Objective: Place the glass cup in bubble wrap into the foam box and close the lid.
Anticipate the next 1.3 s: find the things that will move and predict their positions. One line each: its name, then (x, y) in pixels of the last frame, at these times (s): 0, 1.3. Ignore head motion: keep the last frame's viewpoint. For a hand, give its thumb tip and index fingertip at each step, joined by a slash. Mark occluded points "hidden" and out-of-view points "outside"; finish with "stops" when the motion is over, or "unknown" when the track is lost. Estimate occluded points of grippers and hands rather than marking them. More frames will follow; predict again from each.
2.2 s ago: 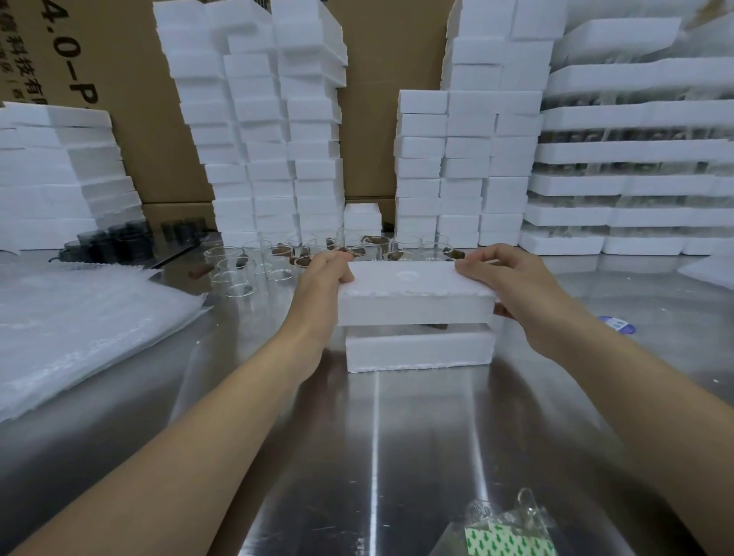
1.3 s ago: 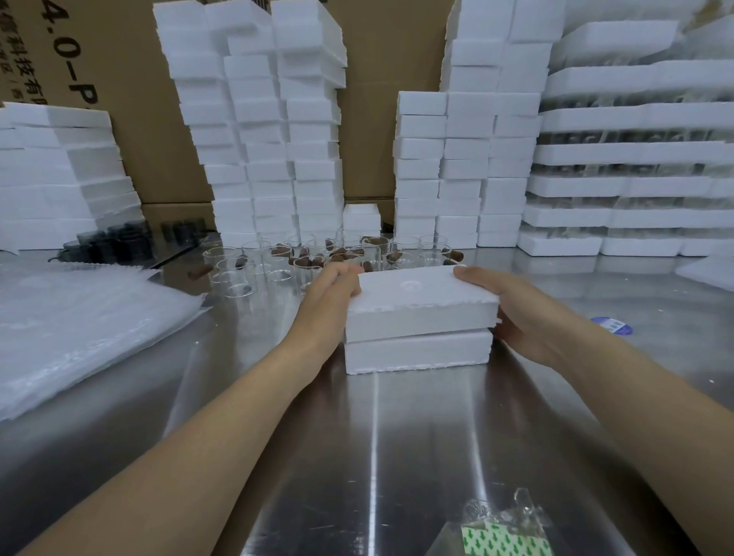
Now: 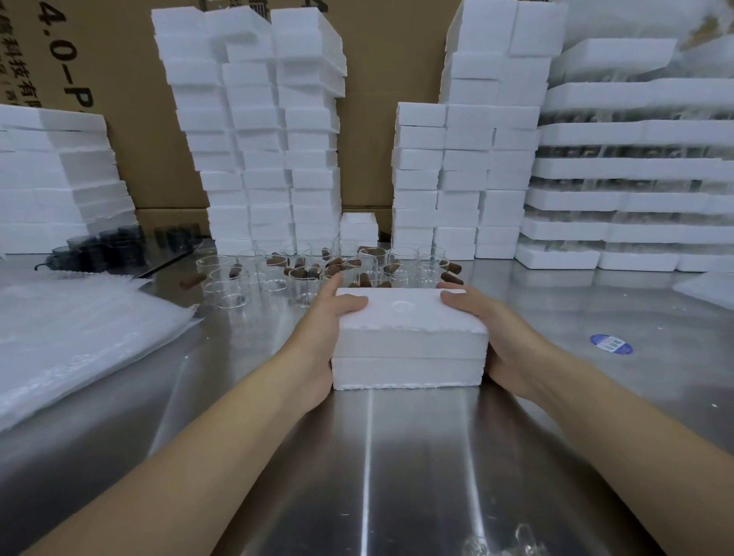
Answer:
right hand: (440, 296)/(433, 288) (448, 294)/(437, 308)

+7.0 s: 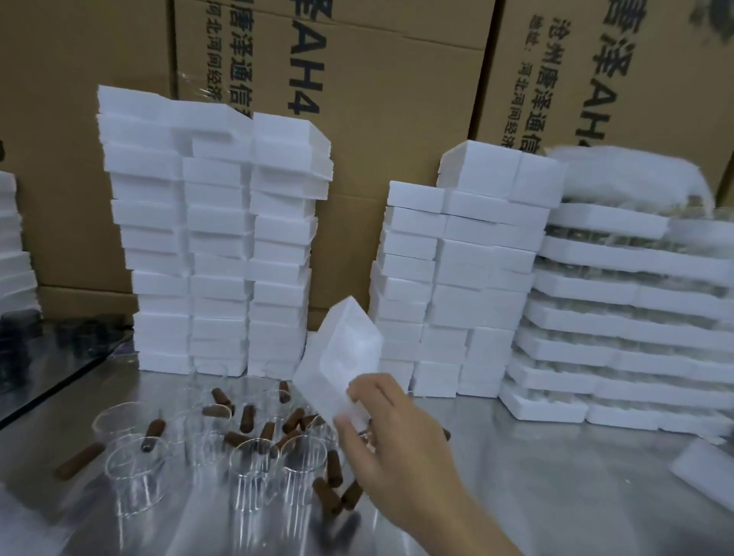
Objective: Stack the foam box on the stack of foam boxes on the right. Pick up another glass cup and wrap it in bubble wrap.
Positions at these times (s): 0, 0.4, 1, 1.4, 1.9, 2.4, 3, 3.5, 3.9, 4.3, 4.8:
white foam box lid: hidden (326, 360) (326, 360) (326, 360) (326, 360) (328, 356) (358, 350) (632, 538) outside outside outside

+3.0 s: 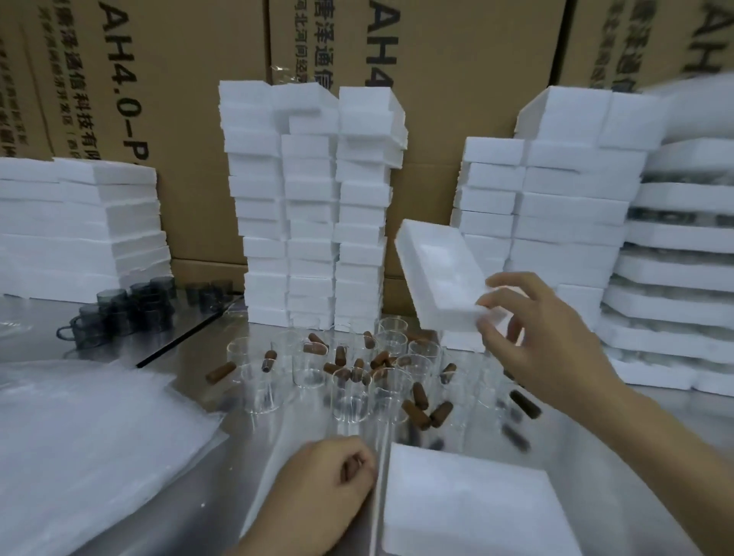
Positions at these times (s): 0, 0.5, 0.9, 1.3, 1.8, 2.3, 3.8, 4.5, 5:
white foam box base: (476, 508) (476, 508) (476, 508) (476, 508) (473, 495) (543, 547) outside stops
white foam box lid: (445, 275) outside (718, 497) (717, 501) outside stops
clear bubble wrap bag: hidden (64, 454) (103, 441) (151, 384) (330, 520) (302, 525) (291, 536) stops
glass cup with wooden handle: hidden hidden hidden hidden hidden hidden (585, 480) (592, 488) (611, 506)
left hand: (372, 465)/(377, 468) (267, 400)/(271, 393) (178, 422)/(137, 431) (258, 386)/(251, 356) (365, 496)/(368, 456) (284, 423)/(289, 389) (550, 507)/(538, 492) (581, 535)/(572, 426) outside/(590, 453)
right hand: (480, 320)/(476, 309) outside outside (724, 533)/(720, 506) outside/(551, 554) outside (649, 519)/(714, 421) (663, 499)/(675, 477) (679, 540)/(714, 550)

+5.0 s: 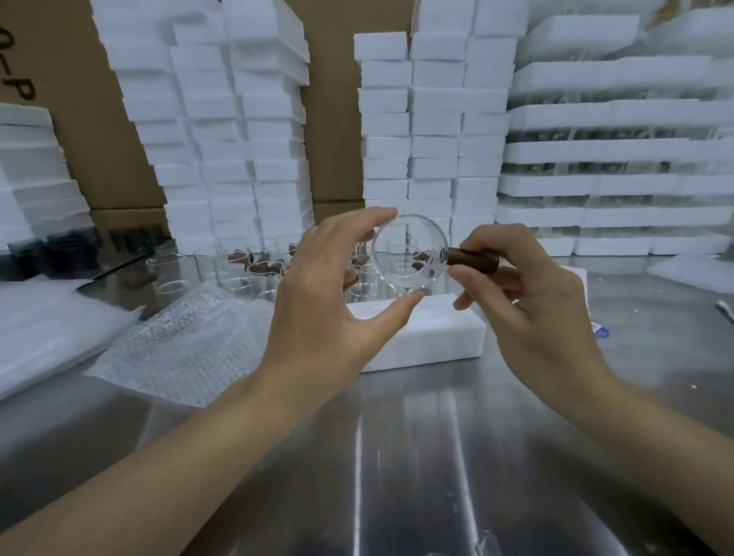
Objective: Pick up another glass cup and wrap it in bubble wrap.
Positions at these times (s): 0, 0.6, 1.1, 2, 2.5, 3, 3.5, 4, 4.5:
glass cup with wooden handle: (409, 251) (400, 240) (443, 191) (408, 229) (403, 252) (374, 215) (417, 222) (428, 231) (429, 247)
left hand: (417, 293)/(390, 213) (418, 284)/(376, 206) (437, 289)/(383, 184) (405, 271)/(367, 215) (412, 298)/(390, 212) (383, 239)/(369, 233) (387, 241)/(410, 249) (387, 240)/(436, 273) (408, 257)/(426, 276)
right hand: (458, 266)/(465, 253) (469, 257)/(474, 225) (502, 232)/(476, 260) (475, 253)/(462, 289) (473, 245)/(467, 274) (445, 279)/(445, 249) (432, 286)/(467, 208) (439, 278)/(464, 214) (437, 284)/(460, 210)

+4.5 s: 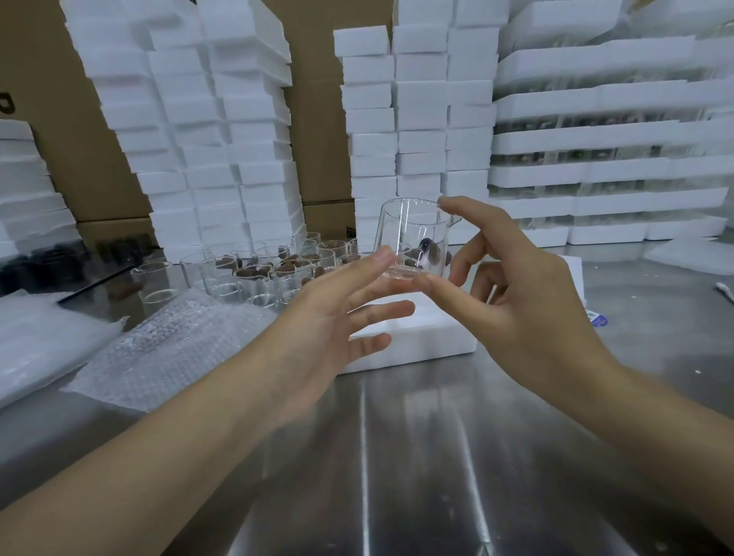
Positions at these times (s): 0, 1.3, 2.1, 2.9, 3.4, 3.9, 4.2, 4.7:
clear bubble wrap bag: (165, 349) (165, 349) (165, 349) (165, 349) (165, 349) (165, 349) (153, 333) (243, 316)
glass cup with wooden handle: (412, 237) (377, 242) (370, 237) (378, 243) (373, 248) (366, 242) (393, 244) (389, 244)
left hand: (390, 249)/(412, 268) (354, 241)/(400, 261) (342, 232)/(383, 251) (350, 234)/(381, 257) (346, 230)/(376, 261) (293, 215)/(327, 241) (281, 326)/(271, 299) (271, 262)/(273, 274)
right hand: (421, 276)/(443, 197) (386, 281)/(402, 226) (373, 269)/(400, 219) (383, 279)/(405, 218) (382, 284)/(401, 219) (393, 278)/(388, 284) (408, 277)/(407, 295) (408, 275)/(407, 288)

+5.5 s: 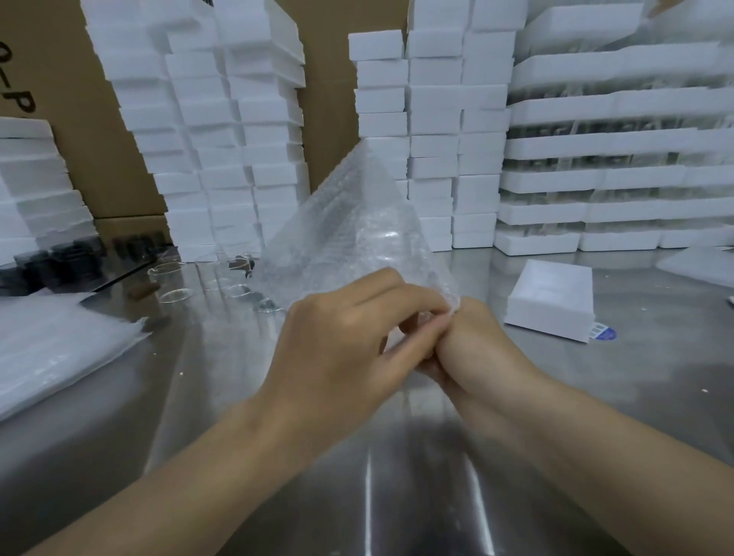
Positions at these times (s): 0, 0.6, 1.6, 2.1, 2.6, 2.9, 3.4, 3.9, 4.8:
clear bubble wrap bag: (356, 238) (368, 253) (396, 282) (395, 289) (395, 292) (371, 266) (378, 278) (384, 272) (397, 261)
glass cup with wooden handle: (384, 243) (391, 253) (380, 259) (379, 259) (379, 260) (347, 245) (354, 262) (366, 272) (376, 273)
left hand: (438, 313)/(439, 304) (348, 242)/(306, 175) (382, 276)/(367, 235) (356, 259)/(373, 249) (379, 286)/(374, 240) (340, 230)/(328, 216) (356, 249)/(355, 238) (360, 259)/(366, 248) (375, 260)/(369, 244)
right hand: (410, 327)/(400, 328) (399, 310)/(390, 296) (387, 311)/(386, 319) (393, 311)/(388, 316) (384, 318)/(377, 305) (447, 237)/(432, 250) (408, 280)/(407, 263) (426, 276)/(410, 259) (402, 299)/(397, 275)

